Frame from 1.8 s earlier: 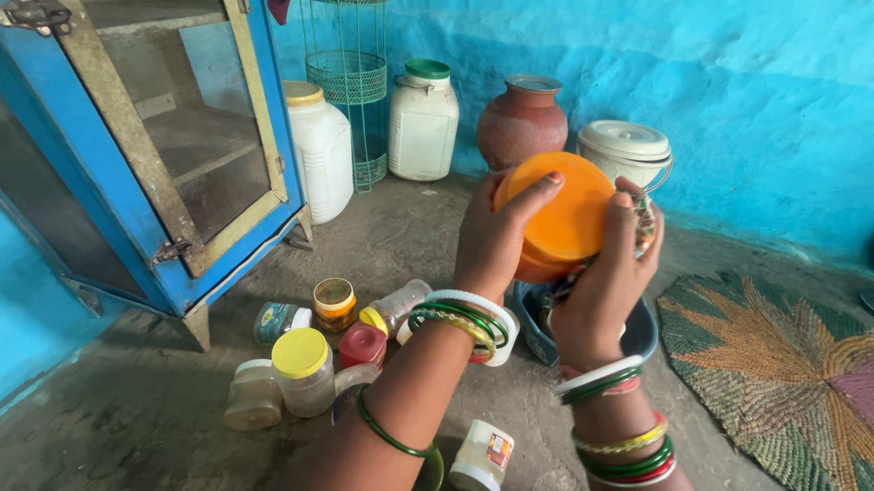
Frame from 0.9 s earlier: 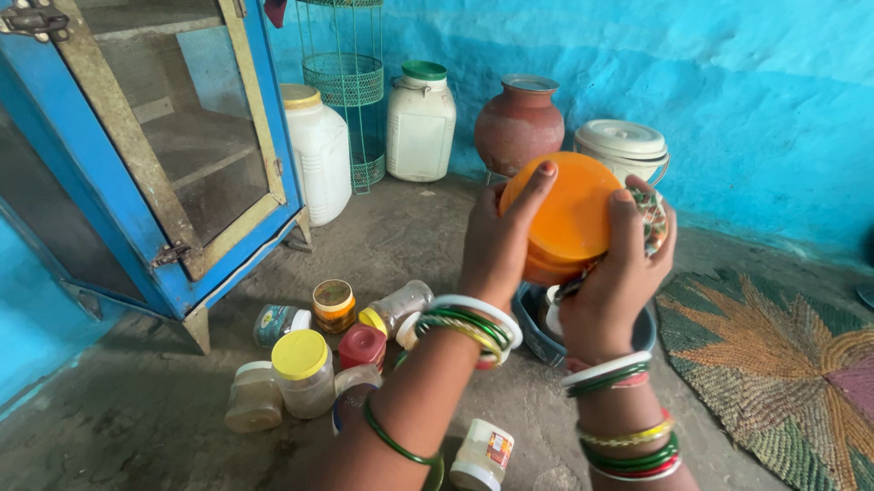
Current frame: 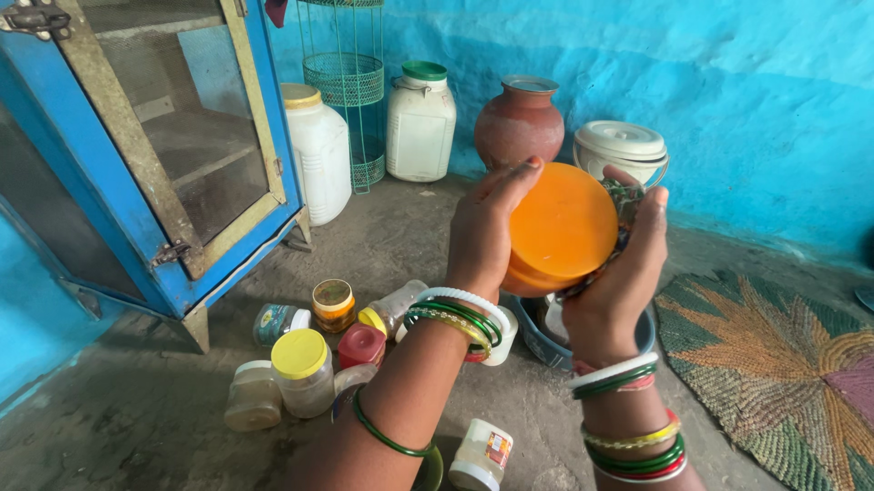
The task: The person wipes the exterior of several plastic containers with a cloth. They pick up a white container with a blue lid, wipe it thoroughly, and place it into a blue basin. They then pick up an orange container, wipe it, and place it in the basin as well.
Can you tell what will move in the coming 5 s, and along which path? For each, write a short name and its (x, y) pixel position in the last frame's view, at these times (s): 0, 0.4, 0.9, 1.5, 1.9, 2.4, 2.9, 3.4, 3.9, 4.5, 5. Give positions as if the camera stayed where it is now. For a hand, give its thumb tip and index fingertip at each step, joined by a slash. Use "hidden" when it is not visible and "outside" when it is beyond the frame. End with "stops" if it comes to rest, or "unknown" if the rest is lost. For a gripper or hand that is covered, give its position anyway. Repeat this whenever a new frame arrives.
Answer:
orange plastic container with lid: (557, 229) (558, 220) (558, 236) (563, 229) (551, 243) (556, 227) (556, 227) (563, 227) (608, 212) (541, 194) (568, 246)
patterned cloth: (621, 215) (620, 223) (615, 190) (627, 203) (606, 240) (584, 279) (596, 279) (566, 297) (582, 301) (590, 218) (629, 209)
left hand: (528, 166)/(542, 168) (518, 164)/(533, 166) (538, 166)/(558, 170) (526, 165)/(541, 159) (545, 171)/(569, 183) (505, 171)/(519, 162) (515, 165)/(532, 172) (464, 173)/(514, 180) (640, 284)/(564, 160) (581, 205)/(509, 154) (591, 257)/(575, 183)
right hand: (667, 195)/(609, 169) (657, 219)/(623, 183) (645, 194)/(602, 172) (648, 201)/(618, 182) (620, 200)/(583, 181) (627, 206)/(602, 186) (621, 202)/(593, 188) (622, 209)/(596, 191) (664, 202)/(630, 171) (625, 205)/(620, 186) (655, 194)/(628, 179)

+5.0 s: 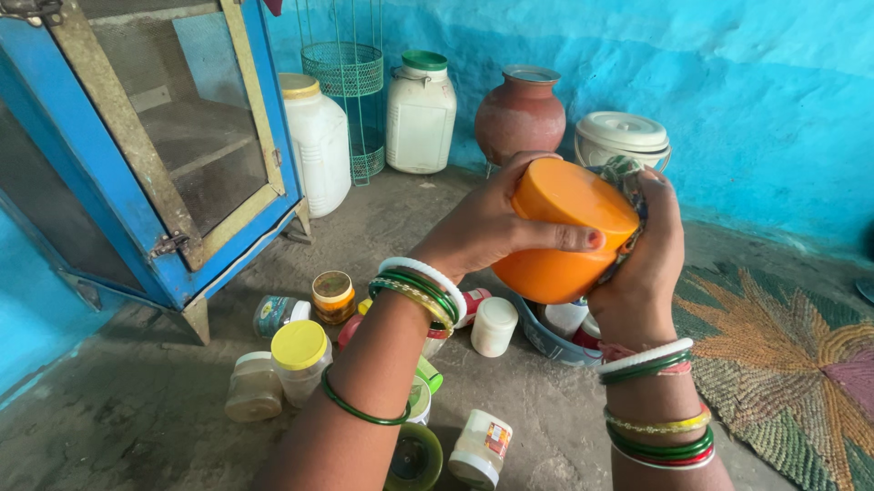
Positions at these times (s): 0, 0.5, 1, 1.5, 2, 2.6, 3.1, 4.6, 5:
orange plastic container with lid: (565, 232) (560, 213) (566, 218) (565, 229) (550, 217) (565, 225) (548, 201) (562, 210) (563, 221)
patterned cloth: (627, 194) (619, 185) (632, 185) (616, 182) (615, 190) (616, 161) (627, 174) (657, 165) (627, 143)
left hand: (588, 241)/(573, 168) (603, 218)/(557, 156) (604, 224)/(558, 158) (584, 208)/(513, 152) (601, 178)/(528, 165) (572, 140)/(573, 173) (597, 154)/(526, 141) (520, 137)/(546, 135) (517, 144)/(545, 156)
right hand: (653, 178)/(626, 163) (645, 180)/(632, 167) (653, 185)/(645, 168) (648, 176)/(627, 171) (633, 185)/(623, 169) (652, 167)/(619, 145) (637, 176)/(635, 156) (655, 158)/(647, 148) (661, 153)/(630, 131)

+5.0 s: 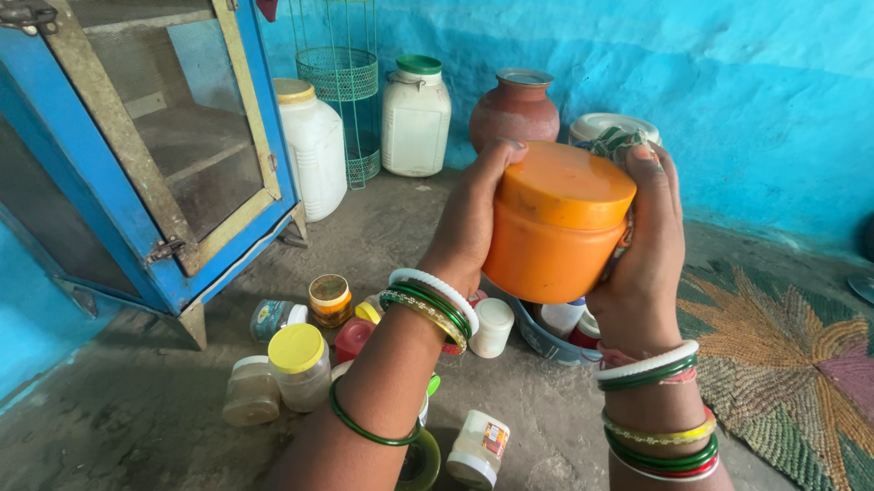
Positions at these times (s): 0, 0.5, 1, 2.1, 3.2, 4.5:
orange plastic container with lid: (557, 222) (530, 200) (550, 222) (555, 211) (529, 218) (537, 224)
patterned cloth: (619, 145) (615, 168) (623, 152) (638, 168) (614, 184) (600, 163)
left hand: (511, 147)/(540, 158) (493, 142)/(517, 137) (511, 150)/(541, 162) (531, 145)/(542, 154) (498, 146)/(516, 159) (506, 149)/(524, 166)
right hand: (652, 154)/(622, 133) (606, 158)/(601, 156) (641, 157)/(625, 138) (640, 170)/(643, 153) (596, 178)/(611, 159) (633, 172)/(608, 145)

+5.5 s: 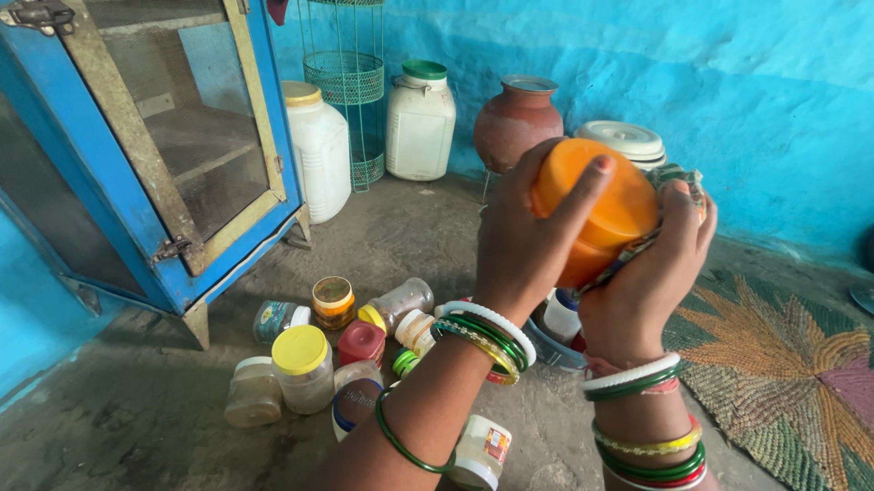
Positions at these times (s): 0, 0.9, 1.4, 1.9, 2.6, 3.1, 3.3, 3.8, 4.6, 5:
orange plastic container with lid: (593, 210) (573, 223) (559, 209) (569, 230) (553, 204) (571, 224) (581, 214) (586, 187) (591, 213) (579, 205)
patterned cloth: (672, 191) (637, 164) (652, 189) (639, 159) (642, 191) (624, 262) (625, 262) (676, 193) (671, 155) (661, 174)
left hand: (599, 167)/(580, 153) (530, 157)/(555, 161) (512, 148)/(537, 158) (527, 155)/(553, 170) (501, 139)/(525, 145) (528, 129)/(553, 151) (516, 123)/(519, 170) (555, 135)/(537, 128) (538, 142)/(562, 150) (542, 137)/(552, 145)
right hand: (686, 190)/(676, 178) (663, 171)/(640, 148) (649, 186)/(650, 164) (660, 167)/(628, 141) (644, 191)/(641, 165) (651, 183)/(608, 162) (669, 192)/(647, 173) (678, 184)/(666, 163) (697, 168)/(667, 155) (685, 173)/(657, 156)

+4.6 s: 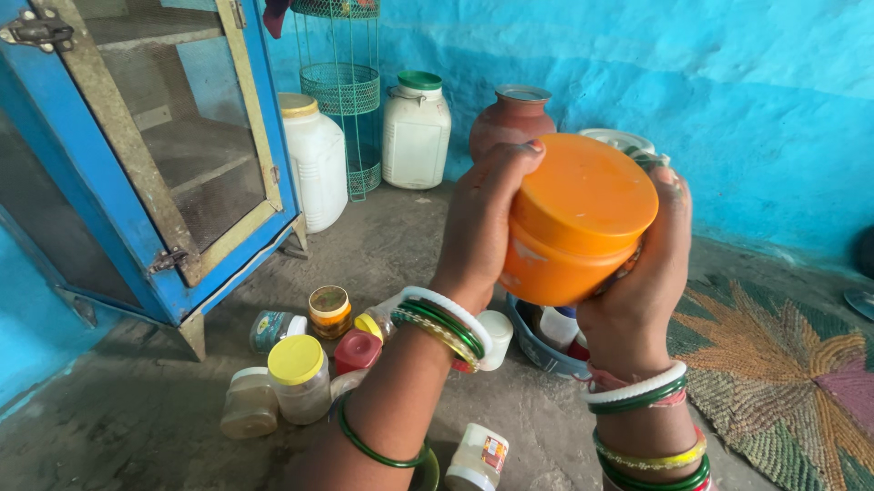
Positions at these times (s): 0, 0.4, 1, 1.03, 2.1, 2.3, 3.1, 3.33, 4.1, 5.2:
orange plastic container with lid: (576, 221) (564, 214) (517, 208) (520, 211) (531, 243) (544, 254) (533, 226) (557, 244) (572, 222) (545, 222)
patterned cloth: (651, 165) (642, 183) (584, 204) (584, 204) (560, 181) (577, 189) (568, 201) (586, 181) (588, 294) (603, 218)
left hand: (523, 154)/(547, 161) (526, 149)/(537, 156) (512, 141)/(512, 144) (519, 144)/(516, 146) (565, 198)/(535, 184) (585, 219)/(548, 209) (570, 192)/(532, 163) (596, 217)/(561, 183) (545, 167)/(550, 156) (557, 173)/(545, 177)
right hand: (676, 178)/(647, 165) (664, 183)/(638, 166) (569, 188)/(570, 164) (568, 188)/(569, 166) (582, 184)/(559, 159) (603, 183)/(580, 166) (606, 185)/(576, 146) (620, 177)/(589, 159) (624, 191)/(583, 176) (629, 179)/(619, 156)

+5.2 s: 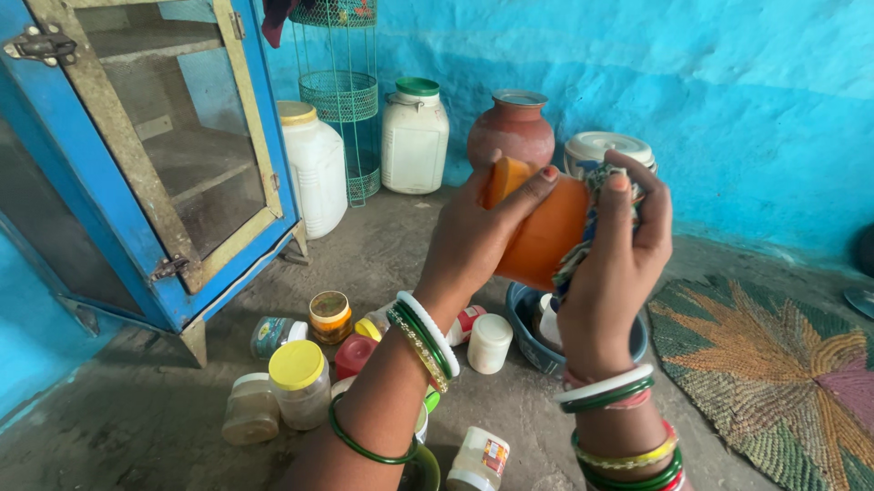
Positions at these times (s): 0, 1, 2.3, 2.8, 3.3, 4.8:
orange plastic container with lid: (538, 224) (542, 209) (546, 212) (560, 224) (540, 192) (511, 208)
patterned cloth: (594, 218) (591, 243) (611, 212) (606, 219) (600, 225) (567, 229)
left hand: (548, 175)/(538, 179) (522, 154)/(523, 152) (521, 155)/(535, 152) (530, 160)/(549, 163) (515, 140)/(507, 124) (520, 152)/(436, 121)
right hand: (619, 180)/(609, 158) (630, 183)/(612, 148) (638, 183)/(624, 153) (551, 238)/(616, 162) (632, 200)/(617, 168) (577, 192)/(575, 170)

